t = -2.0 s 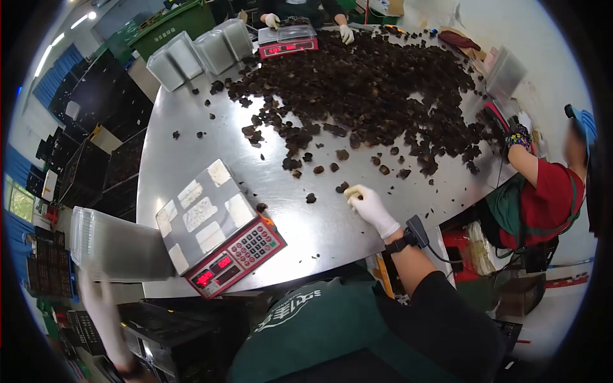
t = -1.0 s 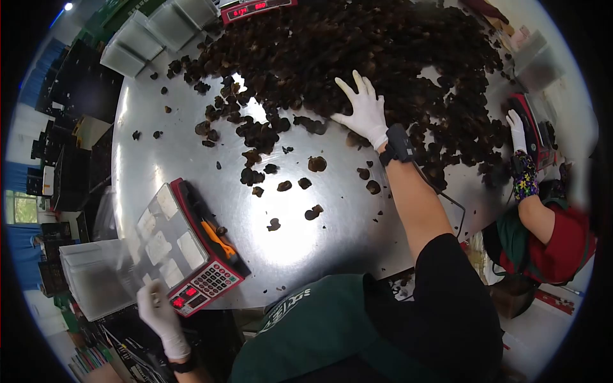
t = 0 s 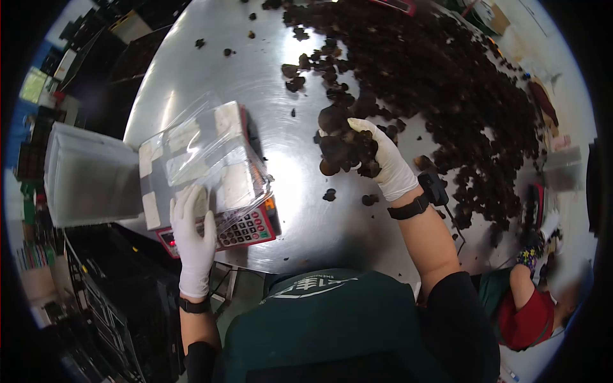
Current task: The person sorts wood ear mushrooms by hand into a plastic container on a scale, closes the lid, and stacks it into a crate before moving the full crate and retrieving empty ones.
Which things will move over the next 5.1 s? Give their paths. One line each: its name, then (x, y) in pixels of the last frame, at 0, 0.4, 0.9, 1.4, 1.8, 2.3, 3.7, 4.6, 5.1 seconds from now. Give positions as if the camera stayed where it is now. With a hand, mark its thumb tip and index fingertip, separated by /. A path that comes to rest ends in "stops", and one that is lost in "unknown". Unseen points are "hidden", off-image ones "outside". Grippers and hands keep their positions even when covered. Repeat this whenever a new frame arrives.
clear plastic clamshell container: (209, 165) (212, 177) (216, 172) (217, 169) (218, 162) (214, 157) (217, 167) stops
handful of wood ear mushrooms: (347, 146) (219, 159) (225, 175) (225, 175) (225, 175) (225, 175) (225, 175) hidden hidden
handful of wood ear mushrooms: hidden hidden hidden hidden hidden (400, 121) (249, 152) (225, 151) (350, 237)
left hand: (205, 215)/(198, 188) (189, 213)/(155, 178) (197, 222)/(165, 177) (242, 192)/(238, 181) (248, 187)/(246, 183) (240, 185)/(247, 175) (193, 197)/(177, 164) (177, 222)/(169, 211) (315, 267)/(323, 227)
right hand: (350, 118)/(330, 123) (211, 176)/(202, 159) (227, 152)/(213, 157) (297, 147)/(280, 152) (400, 180)/(391, 175) (395, 130)/(398, 122) (250, 125)/(234, 137) (210, 153)/(206, 144) (337, 233)/(333, 228)

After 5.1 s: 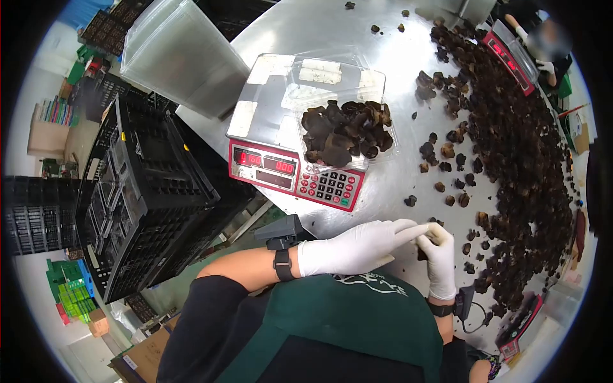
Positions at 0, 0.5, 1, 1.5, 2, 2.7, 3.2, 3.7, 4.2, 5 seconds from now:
clear plastic clamshell container: (341, 120) (341, 120) (341, 120) (334, 116) (344, 123) (344, 123) (347, 124) (344, 122) (340, 145) (108, 223)
handful of wood ear mushrooms: (424, 244) (442, 265) (451, 252) (365, 122) hidden hidden hidden hidden hidden hidden
left hand: (389, 255)/(422, 223) (388, 239)/(405, 228) (424, 233)/(431, 231) (326, 144)/(340, 110) (294, 107)/(297, 78) (263, 77)/(257, 59) (290, 98)/(303, 65) (294, 149)/(296, 112) (294, 188)/(282, 142) (99, 217)/(101, 205)
right hand: (417, 235)/(414, 230) (451, 255)/(443, 246) (464, 246)/(449, 232) (377, 129)/(372, 100) (455, 142)/(446, 124) (431, 312)/(438, 311) (416, 163)/(404, 160) (399, 148)/(390, 166) (388, 180)/(386, 192) (273, 224)/(266, 227)

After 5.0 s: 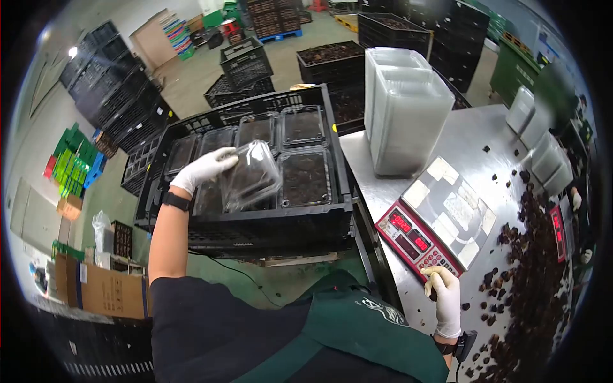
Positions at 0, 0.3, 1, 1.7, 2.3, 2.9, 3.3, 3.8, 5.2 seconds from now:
clear plastic clamshell container: hidden hidden (424, 51) (477, 234) (483, 238) (482, 229) (481, 229) (480, 225) (492, 221)
handful of wood ear mushrooms: hidden hidden hidden (502, 313) (499, 265) (468, 240) (468, 240) (468, 240) hidden
handful of wood ear mushrooms: hidden hidden hidden hidden hidden hidden (502, 274) (493, 281) (473, 224)
left hand: (236, 159)/(237, 150) (309, 131)/(305, 115) (416, 54)/(414, 47) (450, 261)/(460, 255) (459, 264)/(470, 259) (459, 257)/(468, 252) (459, 257)/(468, 252) (458, 259)/(468, 252) (472, 251)/(486, 211)
right hand: (433, 275)/(424, 275) (444, 290)/(435, 288) (457, 363)/(459, 358) (507, 316)/(510, 312) (510, 269)/(510, 267) (497, 279)/(503, 275) (505, 271)/(515, 266) (499, 276)/(502, 274) (478, 237)/(486, 226)

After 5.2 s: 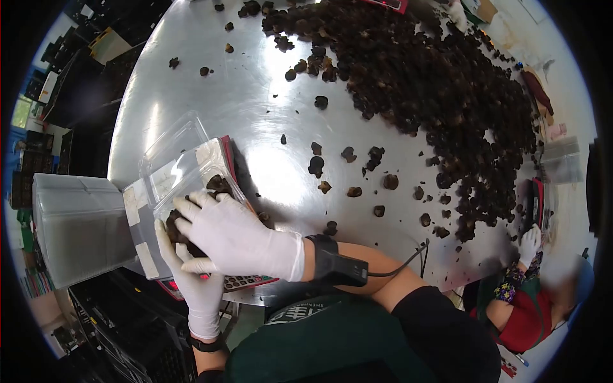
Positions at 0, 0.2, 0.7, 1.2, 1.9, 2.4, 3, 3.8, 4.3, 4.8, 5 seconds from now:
clear plastic clamshell container: (192, 191) (196, 195) (196, 198) (197, 193) (204, 197) (198, 198) (198, 198) (193, 201) stops
handful of wood ear mushrooms: (187, 225) (207, 210) (207, 210) (207, 210) (207, 210) hidden hidden hidden hidden hidden hidden
handful of wood ear mushrooms: hidden hidden (303, 178) (316, 89) (305, 80) (182, 226) (212, 217) hidden hidden hidden hidden
handful of wood ear mushrooms: hidden hidden hidden hidden hidden hidden hidden hidden hidden (473, 227) (455, 240)
left hand: (221, 251)/(159, 224) (219, 247)/(193, 220) (210, 240)/(199, 216) (205, 245)/(194, 215) (211, 242)/(196, 211) (180, 248)/(148, 222) (200, 251)/(175, 224) (381, 247)/(391, 218) (431, 245)/(452, 233) (385, 282)/(406, 262) (358, 290)/(376, 269)
right hand: (192, 256)/(188, 220) (239, 216)/(238, 188) (312, 174)/(307, 172) (315, 94)/(314, 84) (305, 77)/(306, 76) (181, 228)/(174, 211) (358, 162)/(364, 135) (423, 268)/(425, 265) (447, 301)/(455, 297) (470, 226)/(474, 220) (455, 238)/(459, 232)

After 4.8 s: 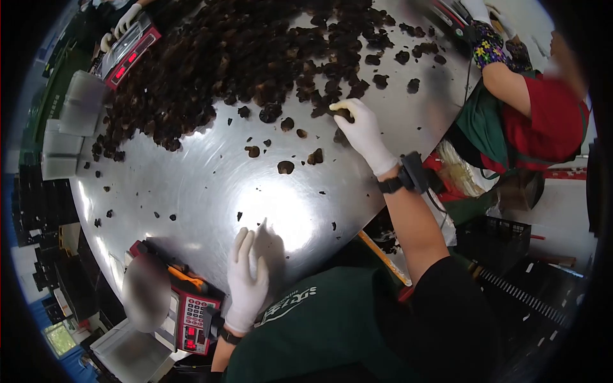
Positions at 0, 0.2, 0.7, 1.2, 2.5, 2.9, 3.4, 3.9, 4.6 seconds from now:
clear plastic clamshell container: (145, 291) (145, 291) (145, 291) (145, 291) (142, 287) (150, 287) (171, 288) (168, 353) hidden
handful of wood ear mushrooms: (342, 114) (323, 152) (276, 185) (127, 306) hidden hidden hidden hidden hidden
left hand: (260, 260)/(252, 233) (248, 280)/(237, 257) (235, 315)/(220, 301) (212, 339)/(195, 331) (123, 318)/(107, 312) (160, 330)/(143, 322) (176, 338)/(163, 326) outside outside
right hand: (338, 117)/(335, 108) (320, 150)/(320, 139) (252, 176)/(256, 181) (130, 310)/(123, 303) (181, 240)/(181, 235) (137, 278)/(139, 263) (159, 287)/(150, 275) (162, 368)/(141, 345) (181, 298)/(175, 290)

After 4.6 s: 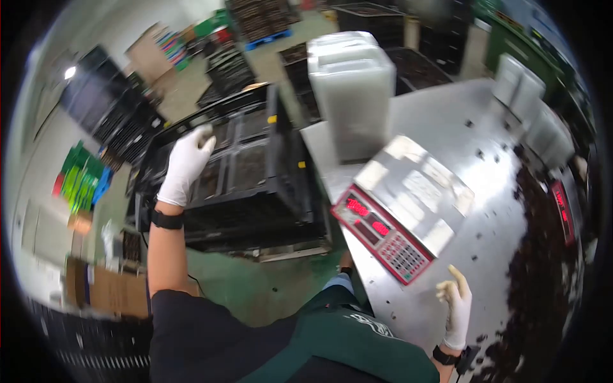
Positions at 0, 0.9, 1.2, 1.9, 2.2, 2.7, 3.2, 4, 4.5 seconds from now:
clear plastic clamshell container: hidden (379, 26) (440, 187) (458, 203) (453, 210) (450, 204) (439, 195) (443, 202) (439, 202)
handful of wood ear mushrooms: hidden hidden hidden (513, 313) (510, 319) (492, 255) (434, 203) (436, 215) (436, 215)
left hand: (212, 140)/(208, 129) (350, 35)/(350, 25) (405, 209)/(419, 202) (423, 235)/(438, 229) (423, 227)/(432, 218) (426, 226)/(439, 210) (420, 209)/(429, 174) (420, 204)/(430, 198) (414, 216)/(419, 213)
right hand: (451, 283)/(451, 267) (493, 325)/(506, 316) (542, 289)/(560, 280) (519, 310)/(523, 307) (530, 312)/(528, 301) (514, 243)/(504, 230) (432, 211)/(433, 191) (521, 318)/(533, 302) (519, 302)/(527, 296)

